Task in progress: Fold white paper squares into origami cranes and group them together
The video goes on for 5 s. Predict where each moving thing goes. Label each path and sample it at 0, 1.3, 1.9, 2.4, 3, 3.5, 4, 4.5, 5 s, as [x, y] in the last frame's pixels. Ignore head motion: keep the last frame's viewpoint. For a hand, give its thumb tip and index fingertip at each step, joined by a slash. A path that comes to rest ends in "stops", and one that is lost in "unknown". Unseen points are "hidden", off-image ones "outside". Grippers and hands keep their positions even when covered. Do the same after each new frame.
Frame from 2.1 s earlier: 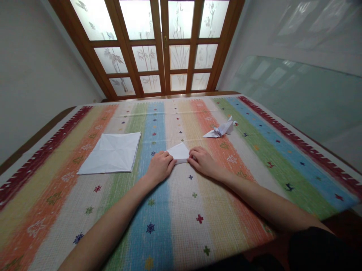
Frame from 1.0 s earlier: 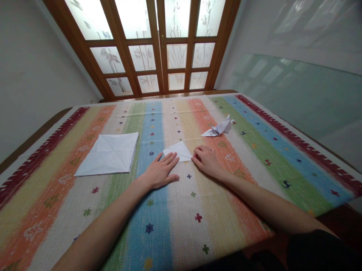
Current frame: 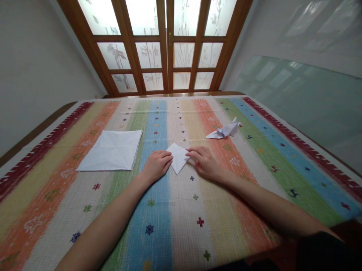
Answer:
partly folded white origami paper: [178, 157] [177, 156] [179, 157] [179, 158] [183, 157] [182, 165] [181, 165] [181, 164] [180, 160]
left hand: [172, 161]/[174, 160] [174, 165]/[176, 162] [173, 161]/[174, 157] [173, 163]/[176, 161] [175, 168]/[176, 160] [178, 174]/[178, 153] [178, 178]/[173, 171] [179, 178]/[173, 171] [171, 162]/[170, 166]
right hand: [194, 162]/[184, 159] [184, 158]/[183, 160] [184, 159]/[183, 154] [187, 163]/[178, 158] [189, 168]/[189, 164] [191, 156]/[186, 163] [195, 165]/[185, 160] [191, 160]/[188, 162] [186, 166]/[185, 167]

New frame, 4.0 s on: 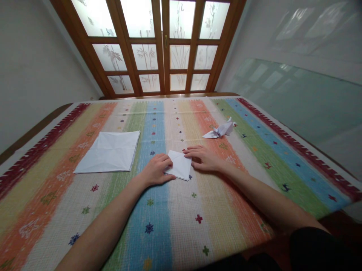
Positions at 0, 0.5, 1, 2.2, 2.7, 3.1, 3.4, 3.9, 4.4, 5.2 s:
partly folded white origami paper: [179, 164] [179, 164] [178, 159] [176, 157] [179, 156] [181, 155] [180, 155] [181, 157] [180, 154] [184, 151]
left hand: [176, 177]/[171, 170] [178, 177]/[172, 171] [170, 162]/[168, 166] [176, 172]/[171, 147] [179, 164]/[172, 144] [181, 159]/[174, 141] [174, 154]/[170, 140] [171, 156]/[172, 141] [176, 158]/[177, 149] [178, 158]/[175, 162]
right hand: [193, 164]/[183, 159] [189, 160]/[186, 162] [184, 165]/[183, 166] [180, 168]/[173, 158] [189, 175]/[178, 164] [183, 173]/[179, 160] [182, 172]/[179, 160] [195, 159]/[187, 158] [191, 158]/[187, 160] [190, 150]/[190, 152]

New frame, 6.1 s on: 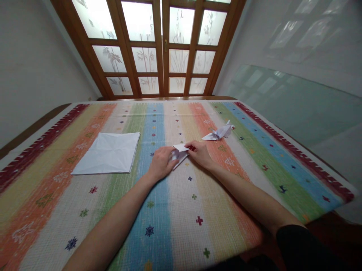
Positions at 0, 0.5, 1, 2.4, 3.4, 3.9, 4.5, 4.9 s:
partly folded white origami paper: [180, 155] [179, 158] [179, 157] [182, 160] [179, 160] [179, 163] stops
left hand: [176, 160]/[176, 151] [177, 162]/[178, 158] [181, 174]/[180, 157] [175, 155]/[170, 145] [172, 158]/[174, 151] [174, 169]/[178, 148] [174, 166]/[176, 147] [175, 157]/[175, 155]
right hand: [188, 150]/[185, 149] [185, 167]/[178, 164] [187, 161]/[184, 155] [184, 155]/[185, 149] [185, 156]/[185, 146] [186, 158]/[183, 149] [186, 159]/[184, 152] [183, 158]/[184, 155]

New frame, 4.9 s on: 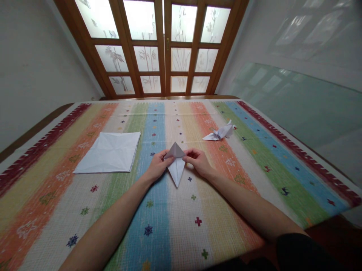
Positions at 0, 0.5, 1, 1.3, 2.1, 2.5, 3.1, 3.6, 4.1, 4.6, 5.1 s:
partly folded white origami paper: [176, 163] [176, 161] [179, 161] [179, 162] [179, 162] [177, 160] [182, 154] [180, 158] stops
left hand: [175, 158]/[175, 155] [175, 156]/[169, 154] [173, 159]/[173, 157] [172, 161]/[174, 159] [175, 158]/[168, 160] [174, 156]/[167, 154] [171, 157]/[174, 158] [175, 160]/[174, 160] [174, 159]/[172, 155] [172, 158]/[173, 159] [172, 162]/[172, 164]
right hand: [183, 159]/[184, 156] [182, 158]/[185, 152] [186, 156]/[185, 156] [183, 160]/[183, 157] [182, 157]/[186, 156] [181, 158]/[181, 152] [192, 154]/[187, 155] [185, 156]/[183, 151] [186, 157]/[182, 149] [186, 155]/[184, 156] [187, 159]/[183, 162]

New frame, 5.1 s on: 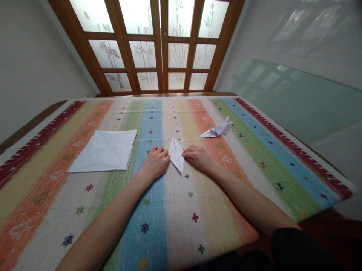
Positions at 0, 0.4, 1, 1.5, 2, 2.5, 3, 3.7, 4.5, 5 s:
left hand: [169, 159]/[169, 162] [167, 159]/[169, 162] [182, 171]/[180, 163] [185, 177]/[182, 161] [185, 180]/[182, 160] [183, 170]/[178, 157] [176, 167]/[179, 164] [171, 158]/[167, 161] [176, 168]/[179, 165] [187, 176]/[180, 168]
right hand: [184, 156]/[181, 159] [184, 157]/[182, 161] [184, 162]/[183, 161] [185, 163]/[183, 161] [188, 158]/[186, 150] [185, 160]/[181, 154] [185, 160]/[181, 160] [182, 159]/[185, 163] [186, 161]/[181, 149] [183, 155]/[179, 153]

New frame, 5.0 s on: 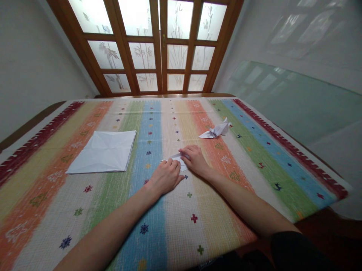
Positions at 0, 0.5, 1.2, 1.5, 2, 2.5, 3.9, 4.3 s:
left hand: [187, 177]/[179, 169] [185, 177]/[180, 164] [184, 177]/[179, 166] [181, 171]/[178, 167] [171, 160]/[173, 159] [174, 167]/[174, 164] [171, 164]/[176, 163] [181, 172]/[176, 165]
right hand: [182, 155]/[178, 154] [181, 160]/[179, 162] [185, 155]/[184, 151] [185, 159]/[183, 155] [185, 159]/[184, 163] [183, 167]/[180, 168] [183, 160]/[179, 150] [177, 154]/[172, 151]

